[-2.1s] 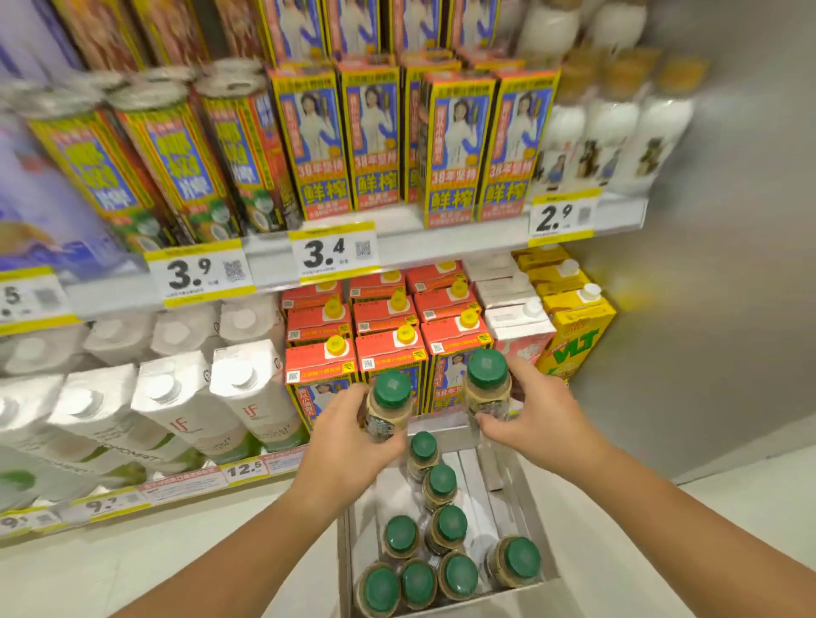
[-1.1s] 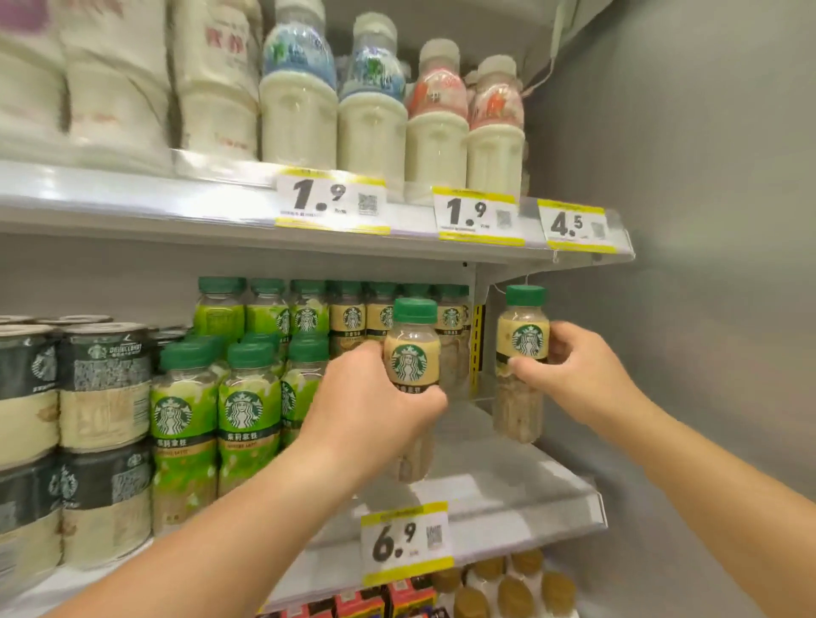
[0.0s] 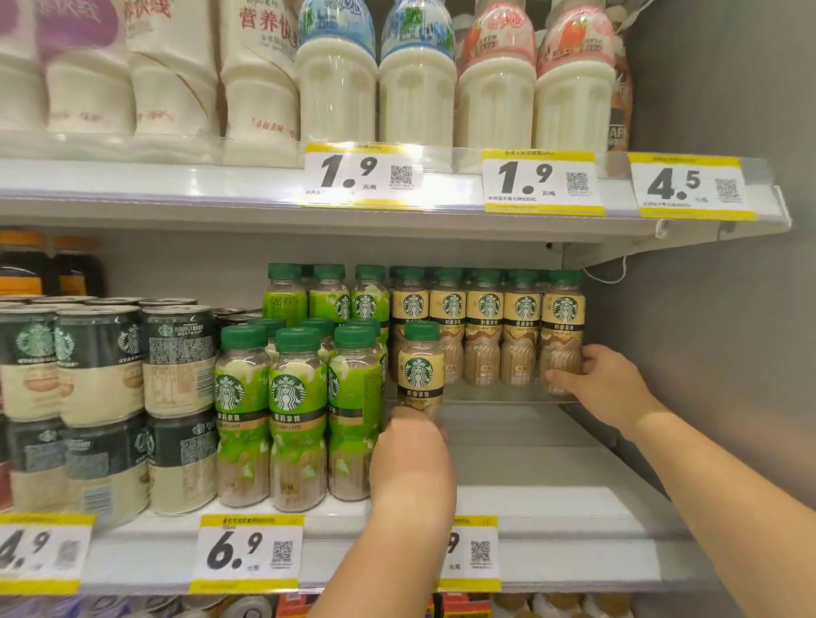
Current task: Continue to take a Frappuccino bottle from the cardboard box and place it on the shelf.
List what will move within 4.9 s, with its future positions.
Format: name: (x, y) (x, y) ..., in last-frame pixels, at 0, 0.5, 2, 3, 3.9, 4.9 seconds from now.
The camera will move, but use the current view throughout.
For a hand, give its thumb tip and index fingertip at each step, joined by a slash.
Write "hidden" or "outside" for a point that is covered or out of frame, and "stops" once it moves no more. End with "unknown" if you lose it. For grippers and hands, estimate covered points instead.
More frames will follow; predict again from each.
beige Frappuccino bottle with green cap: outside outside outside outside outside (482, 407)
beige Frappuccino bottle with green cap: outside outside outside outside outside (619, 417)
left hand: (426, 426)/(402, 422) (431, 421)/(386, 407) outside outside outside (491, 377)/(475, 347)
right hand: (544, 374)/(557, 360) (543, 367)/(553, 359) outside outside outside (607, 422)/(599, 388)

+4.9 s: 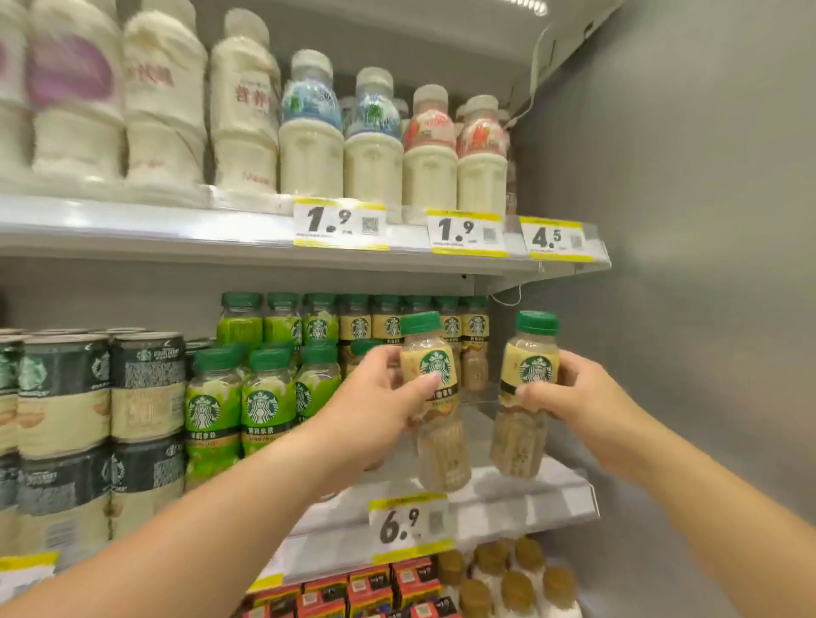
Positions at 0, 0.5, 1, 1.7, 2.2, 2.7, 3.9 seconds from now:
beige Frappuccino bottle with green cap: (433, 399) (426, 413) (417, 400) (398, 392) stops
beige Frappuccino bottle with green cap: (525, 392) (485, 412) (468, 406) (435, 398) (436, 391) stops
left hand: (440, 374)/(425, 355) (437, 388)/(415, 367) (434, 435)/(404, 438) (416, 430)/(387, 429) (398, 431)/(387, 429) outside/(379, 548) outside
right hand: (518, 401)/(512, 377) (472, 416)/(470, 395) (456, 445)/(474, 406) (430, 432)/(445, 402) (445, 428)/(465, 390) outside/(497, 529) outside

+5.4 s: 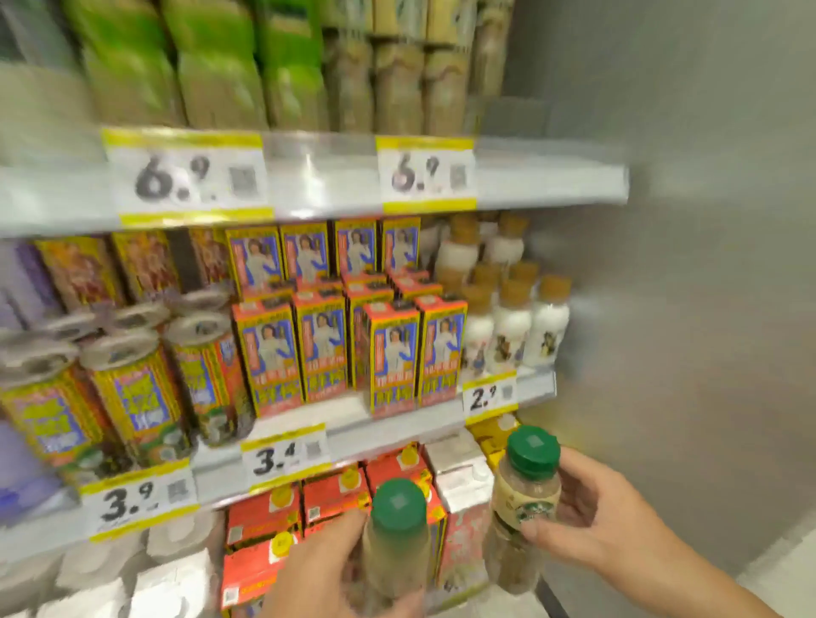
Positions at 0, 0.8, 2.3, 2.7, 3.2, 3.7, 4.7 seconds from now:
beige Frappuccino bottle with green cap: (396, 548) (467, 52) (475, 93) (484, 91) stops
beige Frappuccino bottle with green cap: (522, 510) (592, 32) (531, 83) stops
left hand: (417, 582)/(405, 508) outside (508, 106)/(480, 107) (496, 110)/(475, 111) (521, 148)/(481, 72) (382, 521)/(378, 404) outside
right hand: (521, 545)/(510, 477) outside (522, 125)/(539, 117) (542, 105)/(558, 98) (576, 167)/(597, 78) (528, 476)/(531, 381) outside

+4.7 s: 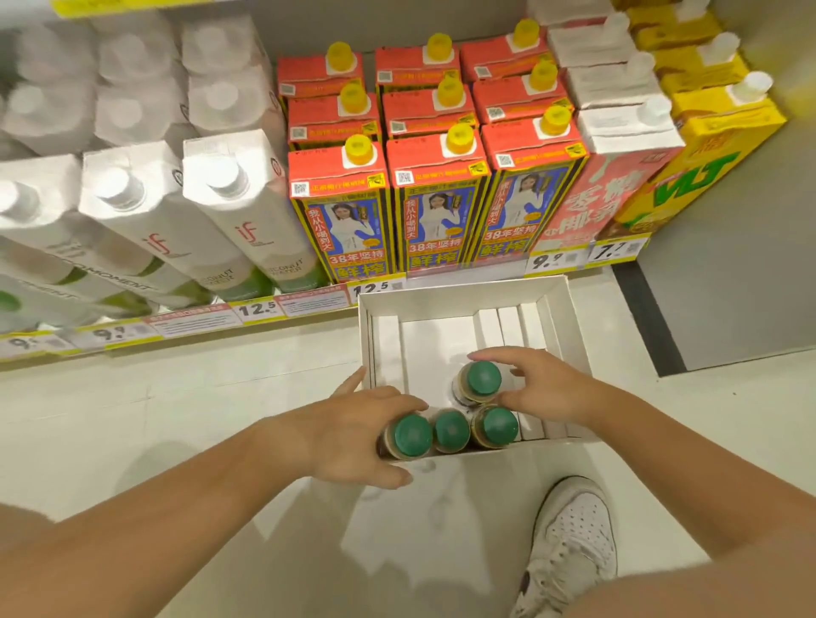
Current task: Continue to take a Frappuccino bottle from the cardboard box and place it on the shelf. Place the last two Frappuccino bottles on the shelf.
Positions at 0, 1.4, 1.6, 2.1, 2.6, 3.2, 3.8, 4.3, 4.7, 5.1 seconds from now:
beige Frappuccino bottle with green cap: (405, 437) outside hidden hidden hidden hidden hidden hidden hidden hidden
left hand: (412, 468)/(430, 405) outside unknown
right hand: (490, 402)/(468, 358) outside unknown

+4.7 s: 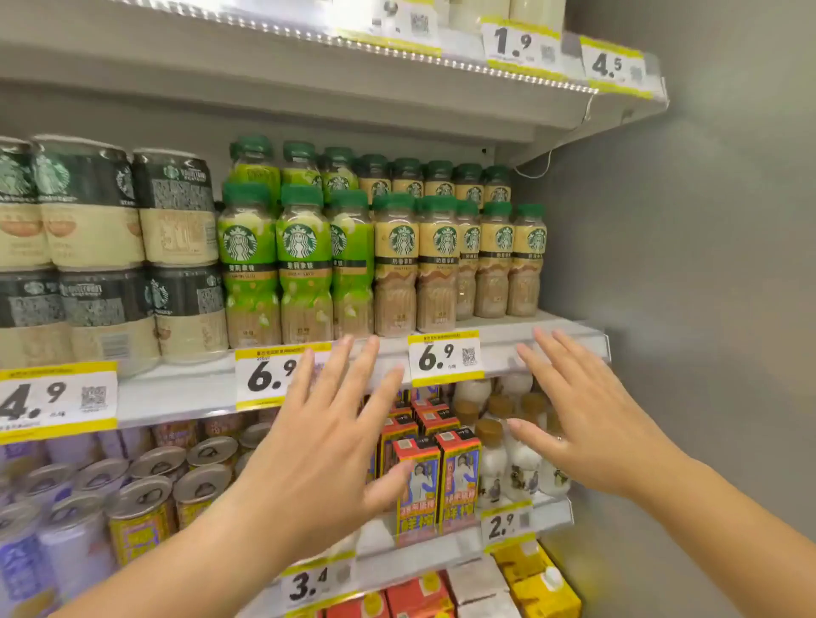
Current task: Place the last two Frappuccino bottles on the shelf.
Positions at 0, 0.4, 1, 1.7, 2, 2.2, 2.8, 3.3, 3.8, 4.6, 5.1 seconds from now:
beige Frappuccino bottle with green cap: hidden outside outside outside outside outside (489, 396) (512, 244) (506, 248) (488, 238) (484, 242)
beige Frappuccino bottle with green cap: hidden outside outside outside outside outside (579, 409) (569, 244) (560, 265) (521, 266) (514, 266)
left hand: (411, 466)/(390, 376) outside/(374, 615) outside outside outside outside (487, 426)/(496, 381) (523, 237)/(515, 219) (525, 267)/(470, 249) (505, 279)/(483, 295) (499, 281)/(480, 302)
right hand: (508, 418)/(517, 338) outside/(509, 562) outside outside outside outside (589, 433)/(565, 375) (569, 239)/(563, 213) (563, 261)/(551, 252) (513, 290)/(511, 278) (508, 289)/(506, 275)

